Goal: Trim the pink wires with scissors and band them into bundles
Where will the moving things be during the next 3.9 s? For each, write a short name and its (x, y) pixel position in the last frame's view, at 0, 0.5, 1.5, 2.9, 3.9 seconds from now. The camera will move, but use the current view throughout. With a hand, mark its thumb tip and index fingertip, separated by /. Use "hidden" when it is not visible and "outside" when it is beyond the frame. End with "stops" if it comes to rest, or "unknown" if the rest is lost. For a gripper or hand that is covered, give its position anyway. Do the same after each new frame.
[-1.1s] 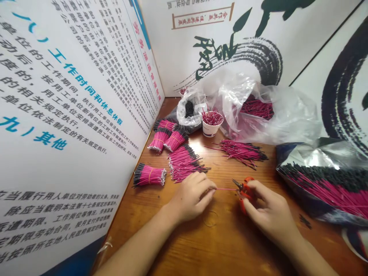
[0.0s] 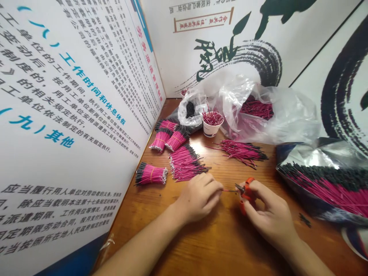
orange-handled scissors: (244, 192) (250, 187) (239, 186) (239, 187) (232, 196)
pink wire with black tip: (225, 191) (226, 180) (219, 172) (220, 172) (215, 173)
left hand: (220, 192)/(222, 192) (226, 184)/(229, 184) (219, 173)/(224, 175) (220, 173)/(224, 176) (215, 175)/(217, 177)
right hand: (245, 195)/(242, 195) (248, 193)/(246, 188) (242, 195)/(239, 186) (241, 195)/(237, 187) (237, 201)/(230, 195)

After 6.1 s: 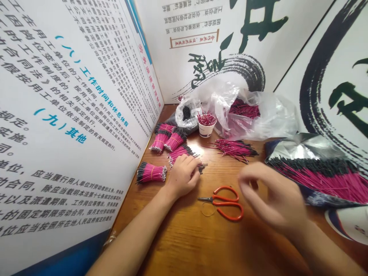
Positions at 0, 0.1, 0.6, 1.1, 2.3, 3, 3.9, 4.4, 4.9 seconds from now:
orange-handled scissors: (221, 202) (221, 202) (221, 202) (221, 202) (226, 181) (228, 178) stops
pink wire with black tip: (201, 165) (201, 165) (204, 164) hidden (211, 164) (214, 160) stops
left hand: (196, 168)/(201, 167) (197, 169)/(202, 168) (201, 173)/(206, 172) (221, 180)/(220, 179) (210, 167)/(212, 170) (213, 162)/(213, 165) stops

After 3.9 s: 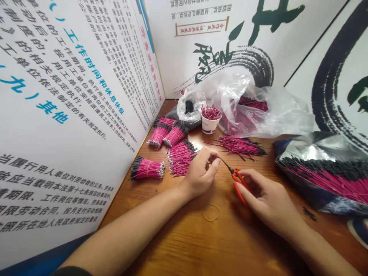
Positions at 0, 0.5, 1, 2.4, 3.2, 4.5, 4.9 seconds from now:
orange-handled scissors: (237, 177) (238, 177) (237, 177) (241, 177) (243, 175) (246, 166) (245, 161)
left hand: (219, 159)/(220, 162) (219, 160)/(219, 163) (219, 160)/(220, 163) (221, 163)/(221, 167) (231, 180)/(230, 180) (224, 188)/(226, 192) (227, 192)/(225, 195)
right hand: (236, 184)/(234, 180) (238, 185)/(235, 179) (237, 184)/(236, 180) (240, 183)/(238, 181) (242, 181)/(240, 178) (244, 169)/(248, 165) (243, 162)/(246, 158)

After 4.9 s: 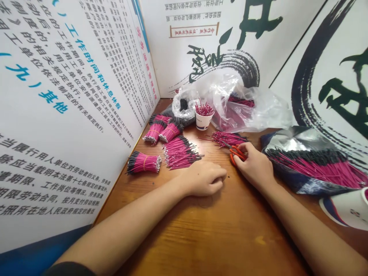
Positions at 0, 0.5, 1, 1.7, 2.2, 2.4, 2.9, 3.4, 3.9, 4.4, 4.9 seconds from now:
orange-handled scissors: (236, 153) (234, 148) (233, 149) (226, 156) (228, 158) (225, 158) (231, 169) (235, 170) (231, 171) (228, 170) (228, 168)
pink wire with black tip: hidden hidden hidden (217, 154) (214, 153) (215, 154) (215, 157) (221, 161) (219, 158) (210, 150) (213, 152)
left hand: (220, 181)/(218, 184) (220, 181)/(218, 183) (221, 180)/(219, 183) (217, 164)/(221, 158) (215, 155)/(216, 160) (217, 157)/(220, 160) (212, 155)/(214, 159) (222, 161)/(222, 165) (220, 157)/(219, 162) (213, 151)/(212, 153) (215, 153)/(213, 154)
right hand: (234, 155)/(237, 151) (233, 152)/(237, 147) (233, 152)/(235, 146) (224, 161)/(227, 156) (224, 162)/(227, 156) (224, 163)/(226, 157) (226, 171)/(228, 168) (229, 175)/(227, 169) (227, 176)/(223, 170) (223, 176)/(223, 176) (225, 175)/(225, 175)

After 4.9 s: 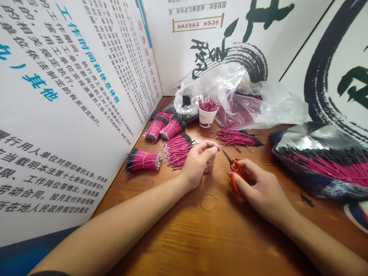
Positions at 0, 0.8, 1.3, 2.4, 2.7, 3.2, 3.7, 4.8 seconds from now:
left hand: (220, 149)/(217, 150) (220, 151)/(218, 151) (222, 151)/(218, 149) (223, 151)/(218, 150) (223, 150)/(218, 149) (223, 151)/(218, 151) (230, 158)/(229, 163) (216, 154)/(218, 158)

